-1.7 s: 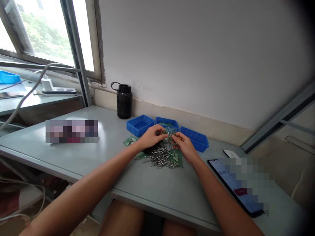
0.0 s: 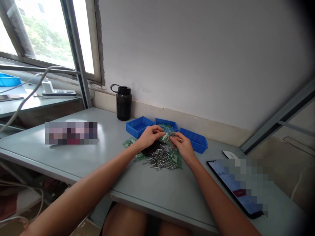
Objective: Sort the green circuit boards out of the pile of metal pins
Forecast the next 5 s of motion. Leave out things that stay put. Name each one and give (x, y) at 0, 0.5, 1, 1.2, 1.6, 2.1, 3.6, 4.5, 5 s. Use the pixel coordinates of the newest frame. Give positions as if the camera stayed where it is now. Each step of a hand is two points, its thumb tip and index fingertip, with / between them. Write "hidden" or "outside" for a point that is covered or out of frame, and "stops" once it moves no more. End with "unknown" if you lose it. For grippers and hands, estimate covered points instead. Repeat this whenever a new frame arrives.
left hand: (166, 133)/(164, 134) (167, 133)/(163, 133) (169, 137)/(165, 137) (169, 136)/(171, 137) (166, 136)/(170, 132) (166, 133)/(167, 135) (163, 129)/(163, 130) (165, 129)/(165, 130) (166, 130)/(166, 130)
right hand: (171, 137)/(170, 136) (172, 136)/(172, 135) (171, 137)/(172, 136) (170, 136)/(167, 133) (173, 135)/(171, 133) (170, 139)/(171, 132) (183, 146)/(187, 137) (187, 142)/(190, 134) (185, 162)/(186, 152)

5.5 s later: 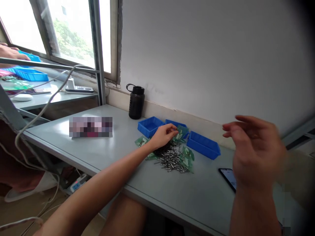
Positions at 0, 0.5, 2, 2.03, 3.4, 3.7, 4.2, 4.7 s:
left hand: (178, 132)/(177, 132) (179, 131)/(177, 131) (181, 141)/(178, 140) (181, 141)/(178, 140) (181, 137)/(177, 135) (181, 137)/(179, 129) (181, 138)/(178, 137) (182, 138)/(182, 137)
right hand: (228, 126)/(232, 118) (182, 138)/(183, 133) (182, 140)/(184, 140) (182, 140)/(184, 140) (185, 138)/(185, 139) (188, 137)/(187, 134) (186, 138)/(189, 134) (180, 141)/(181, 136)

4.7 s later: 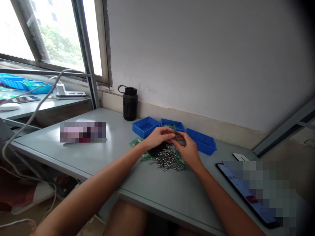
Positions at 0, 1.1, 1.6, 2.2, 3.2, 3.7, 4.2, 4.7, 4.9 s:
green circuit board: (177, 136) (173, 126) (161, 127) (170, 116) (174, 124) stops
green circuit board: hidden hidden hidden (172, 137) (180, 137) (178, 137) (176, 132) stops
left hand: (176, 136)/(176, 135) (167, 139)/(167, 139) (165, 141)/(166, 142) (162, 136)/(161, 137) (174, 143)/(174, 141) (174, 136)/(173, 139) (173, 134)/(172, 133) (172, 136)/(174, 125) (172, 137)/(176, 125)
right hand: (174, 139)/(175, 133) (171, 127)/(171, 124) (162, 132)/(162, 128) (169, 119)/(169, 117) (184, 136)/(183, 135) (184, 132)/(183, 133) (178, 135)/(181, 138) (180, 134)/(179, 135) (180, 134)/(179, 135)

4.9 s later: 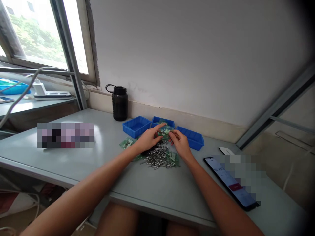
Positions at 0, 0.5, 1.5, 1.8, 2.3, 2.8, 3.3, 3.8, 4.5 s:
green circuit board: (165, 132) (165, 135) (165, 133) (164, 133) (164, 135) (165, 134) (164, 133) (166, 133) (170, 123)
left hand: (162, 137)/(165, 124) (161, 135)/(167, 129) (164, 133)/(165, 130) (163, 131)/(164, 133) (163, 132)/(162, 136) (163, 132)/(162, 136) (163, 132)/(164, 134) (163, 131)/(162, 135) (158, 133)/(162, 130)
right hand: (170, 133)/(169, 134) (167, 138)/(167, 128) (168, 137)/(167, 131) (167, 138)/(166, 133) (165, 138)/(163, 131) (165, 137)/(164, 132) (169, 133)/(167, 135) (170, 134)/(170, 128) (173, 122)/(173, 125)

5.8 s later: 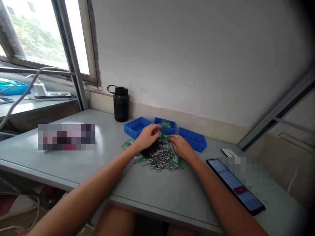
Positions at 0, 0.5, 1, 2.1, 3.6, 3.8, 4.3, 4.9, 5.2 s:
left hand: (161, 132)/(163, 130) (161, 135)/(164, 134) (161, 135)/(163, 134) (163, 132)/(163, 129) (166, 135)/(160, 138) stops
right hand: (173, 142)/(167, 140) (175, 145)/(166, 142) (175, 142)/(168, 139) (168, 138)/(168, 131) (166, 137)/(170, 142) (167, 136)/(171, 142) (168, 135)/(173, 143) (168, 134)/(171, 142) (168, 134)/(174, 138)

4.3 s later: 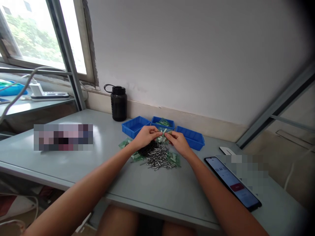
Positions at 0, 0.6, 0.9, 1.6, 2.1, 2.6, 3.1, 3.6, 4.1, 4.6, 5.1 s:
green circuit board: (163, 133) (163, 133) (163, 133) (165, 129) (164, 131) (164, 131) (164, 131) (164, 128) (165, 126) (166, 130) (164, 132)
left hand: (163, 134)/(158, 137) (163, 133)/(157, 136) (164, 134)/(158, 136) (163, 132)/(165, 132) (163, 132)/(160, 138) (162, 131)/(159, 136) (162, 133)/(159, 138) (162, 131)/(161, 133) (163, 133)/(165, 133) (162, 133)/(165, 128) (161, 133)/(161, 133)
right hand: (166, 134)/(170, 141) (166, 133)/(169, 141) (166, 133)/(171, 136) (165, 134)/(165, 131) (167, 132)/(165, 132) (167, 132)/(165, 135) (167, 133)/(167, 139) (169, 131)/(167, 133) (167, 131)/(166, 132) (169, 130)/(167, 133) (167, 133)/(168, 129)

